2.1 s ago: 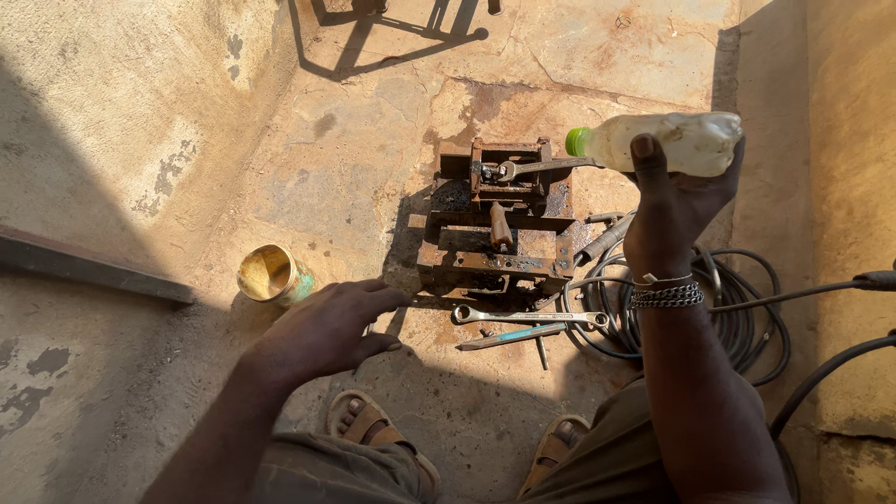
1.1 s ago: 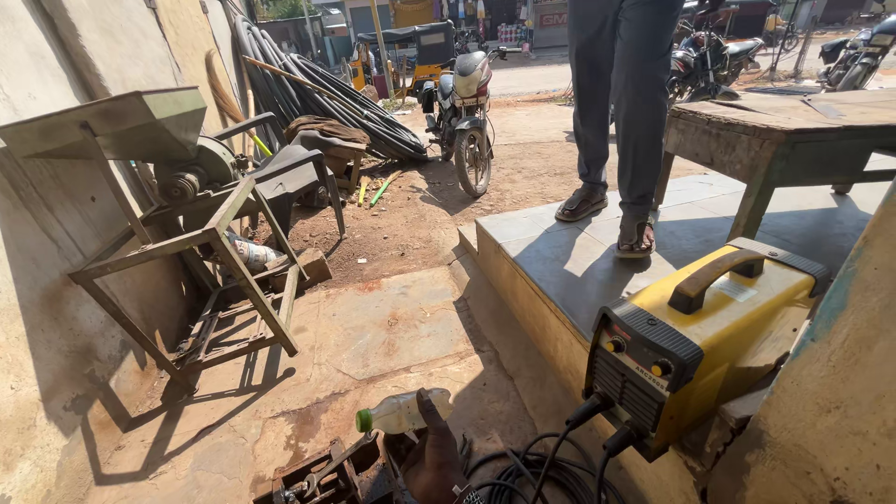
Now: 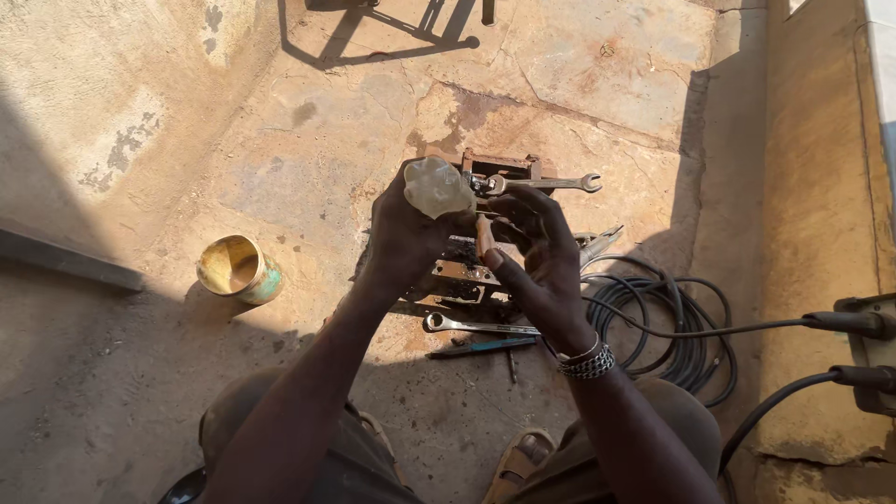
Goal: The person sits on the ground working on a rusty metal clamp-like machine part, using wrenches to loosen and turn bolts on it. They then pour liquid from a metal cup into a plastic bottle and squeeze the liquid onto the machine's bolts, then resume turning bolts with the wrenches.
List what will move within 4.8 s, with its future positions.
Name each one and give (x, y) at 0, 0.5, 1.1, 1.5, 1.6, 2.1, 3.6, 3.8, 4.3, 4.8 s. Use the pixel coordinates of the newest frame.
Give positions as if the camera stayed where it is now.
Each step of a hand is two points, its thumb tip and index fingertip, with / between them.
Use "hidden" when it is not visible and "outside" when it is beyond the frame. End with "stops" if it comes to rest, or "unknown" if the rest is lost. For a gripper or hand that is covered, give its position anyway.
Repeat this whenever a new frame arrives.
clear plastic bottle with green cap: (438, 189) (357, 150) (347, 157) (346, 159) (348, 159) (348, 156) (468, 175) (469, 175) (470, 176) (451, 158)
left hand: (466, 211)/(445, 164) (377, 159)/(352, 143) (370, 156)/(347, 145) (372, 156)/(344, 149) (372, 156)/(346, 149) (374, 153)/(345, 146) (472, 197)/(468, 153) (474, 196)/(469, 155) (475, 197)/(470, 153) (465, 178)/(446, 143)
right hand: (494, 253)/(516, 193) (565, 213)/(572, 185) (576, 218)/(575, 198) (579, 221)/(576, 203) (577, 222)/(573, 204) (575, 223)/(570, 207) (560, 228)/(558, 212) stops

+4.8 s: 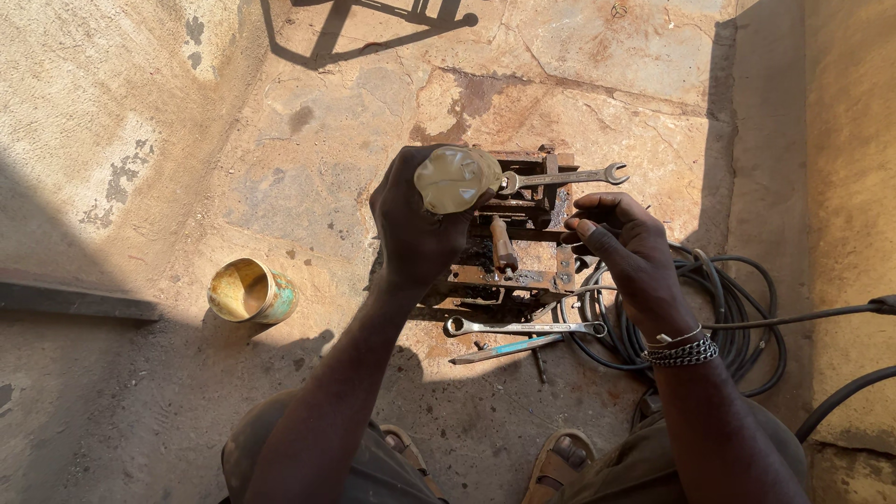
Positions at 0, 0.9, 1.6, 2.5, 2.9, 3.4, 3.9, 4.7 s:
clear plastic bottle with green cap: (456, 178) (289, 301) (318, 303) stops
open-ended steel wrench: (563, 176) (563, 176) (563, 176) (563, 176) (563, 176) (563, 176) (563, 176) (619, 145)
left hand: (475, 185)/(450, 150) (325, 292)/(314, 286) (419, 215)/(407, 198) (498, 224)/(472, 217) (509, 228)/(482, 218) (512, 225)/(479, 213) (516, 226)/(489, 212) (526, 235)/(500, 215)
right hand: (581, 226)/(576, 208) (593, 217)/(587, 200) (644, 181)/(665, 146) (576, 252)/(590, 242) (560, 333)/(561, 310) (560, 338)/(559, 327) (598, 209)/(599, 193) (715, 53)/(674, 110)

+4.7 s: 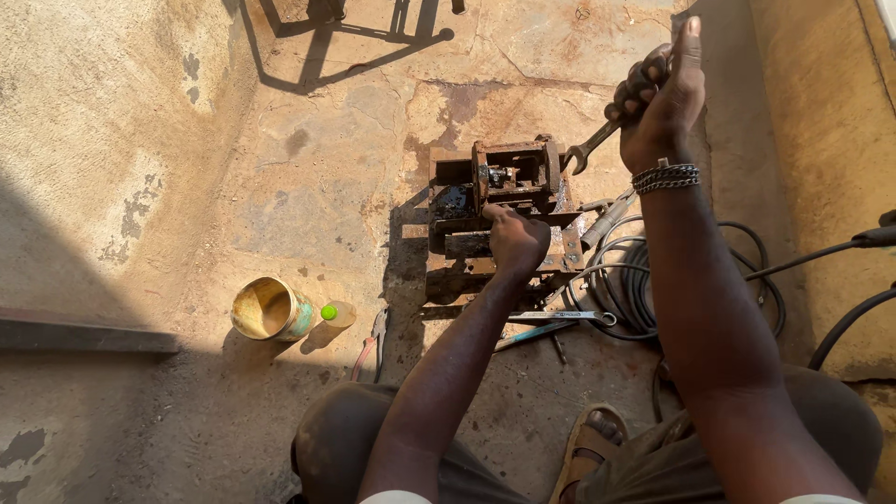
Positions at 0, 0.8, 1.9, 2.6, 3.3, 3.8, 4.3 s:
open-ended steel wrench: (616, 122) (593, 240) (526, 133) (542, 139) (537, 136) (533, 127) (529, 126)
left hand: (529, 225)/(501, 210) (530, 222)/(500, 209) (544, 225)/(519, 224) (524, 202)/(522, 210) (507, 242)/(527, 246) (508, 246)/(527, 248) (507, 253)/(529, 254)
right hand: (687, 34)/(657, 88) (603, 193)/(601, 214) (556, 55)/(555, 84) (561, 91)/(553, 114) (587, 110)/(577, 150) (592, 122)/(578, 166) (597, 122)/(578, 169)

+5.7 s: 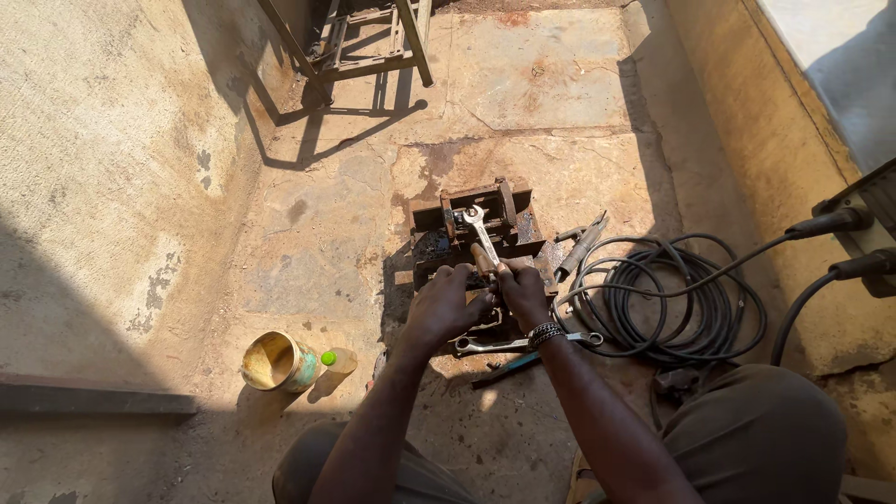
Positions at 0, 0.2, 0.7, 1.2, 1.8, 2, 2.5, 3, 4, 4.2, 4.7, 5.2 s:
open-ended steel wrench: (490, 251) (510, 245) (579, 204) (673, 200) (512, 240) (682, 199) (627, 235) (510, 249) (629, 192) (543, 231) (509, 253) (564, 217)
left hand: (493, 299)/(468, 275) (469, 287)/(445, 261) (429, 255)/(412, 233) (418, 245)/(407, 227) (433, 243)/(425, 227) (418, 235)/(413, 222) (426, 229)/(424, 217) (435, 227)/(431, 217) (429, 228)/(426, 216) (432, 226)/(430, 215) (438, 237)/(436, 228) (439, 241)/(438, 233)
right hand: (499, 265)/(492, 264) (524, 246)/(521, 260) (567, 231)/(551, 236) (613, 225)/(592, 227) (530, 232)/(526, 249) (626, 226)/(603, 231) (562, 221)/(548, 242) (534, 236)/(530, 256) (601, 212)/(581, 225) (545, 232)/(537, 250) (517, 249)/(512, 268) (563, 235)/(549, 251)

